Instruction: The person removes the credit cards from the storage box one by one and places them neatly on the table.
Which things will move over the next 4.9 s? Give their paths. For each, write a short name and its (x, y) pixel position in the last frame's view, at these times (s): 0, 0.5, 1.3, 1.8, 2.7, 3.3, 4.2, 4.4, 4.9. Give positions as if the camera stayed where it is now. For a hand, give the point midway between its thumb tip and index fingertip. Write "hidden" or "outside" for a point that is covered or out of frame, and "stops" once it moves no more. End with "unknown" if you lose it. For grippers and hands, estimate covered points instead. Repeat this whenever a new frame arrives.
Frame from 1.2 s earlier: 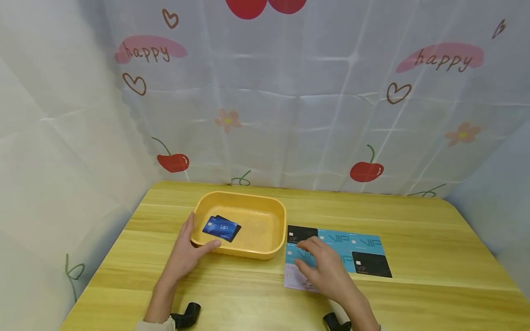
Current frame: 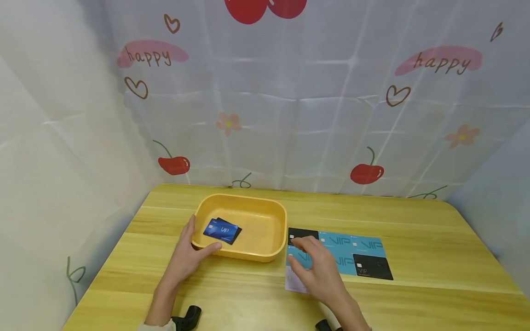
right hand: (291, 251) (280, 249) (257, 234) (245, 230) (227, 228) (225, 229) (230, 233) stops

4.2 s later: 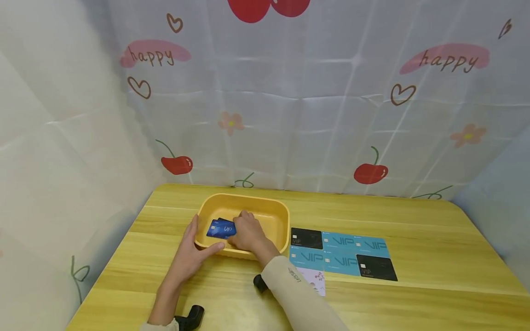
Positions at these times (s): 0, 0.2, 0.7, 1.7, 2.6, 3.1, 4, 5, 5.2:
dark blue VIP card: (224, 229) (224, 229) (223, 229) (221, 224) (231, 227) (236, 234) (258, 247) (292, 260) (298, 265)
right hand: (233, 233) (234, 234) (234, 234) (230, 228) (240, 229) (246, 237) (268, 251) (300, 265) (306, 269)

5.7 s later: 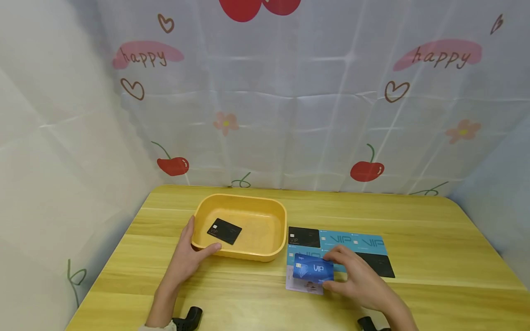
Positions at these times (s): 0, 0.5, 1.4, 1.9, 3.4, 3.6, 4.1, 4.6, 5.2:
dark blue VIP card: (313, 268) (322, 272) (340, 282) (344, 285) stops
right hand: (321, 273) (330, 275) (348, 287) (352, 289) (350, 287) (349, 287) (346, 278) (343, 267) (333, 259)

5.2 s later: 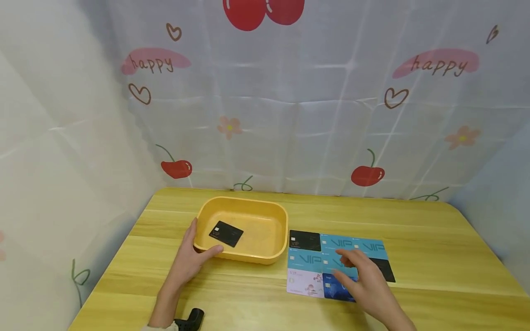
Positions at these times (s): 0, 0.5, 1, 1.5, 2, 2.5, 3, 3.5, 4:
right hand: (334, 261) (309, 246) (278, 237) (256, 230) (246, 229) (233, 230) (227, 227) (225, 230) (230, 234)

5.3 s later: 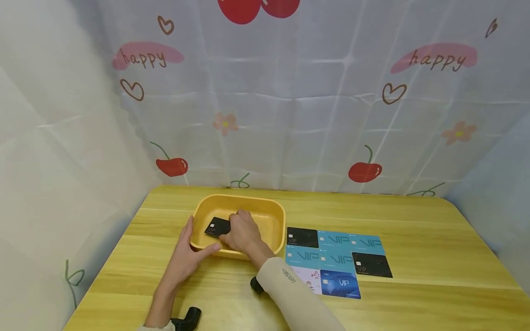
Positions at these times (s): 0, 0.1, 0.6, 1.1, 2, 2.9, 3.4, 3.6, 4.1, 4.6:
black VIP card: (221, 228) (221, 228) (224, 226) (231, 229) (248, 240) (275, 253) (280, 260) (285, 260) (329, 265) (344, 266)
right hand: (228, 230) (228, 230) (230, 227) (237, 230) (254, 242) (280, 256) (285, 263) (290, 263) (331, 267) (346, 265)

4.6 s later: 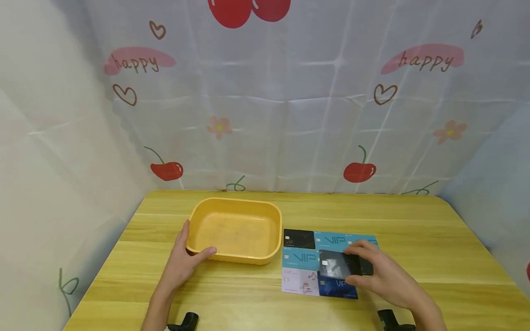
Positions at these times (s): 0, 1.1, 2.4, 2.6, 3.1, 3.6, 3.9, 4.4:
black VIP card: (340, 266) (366, 283) (376, 291) (376, 292) (375, 289) stops
right hand: (343, 265) (369, 285) (379, 291) (379, 291) (379, 286) stops

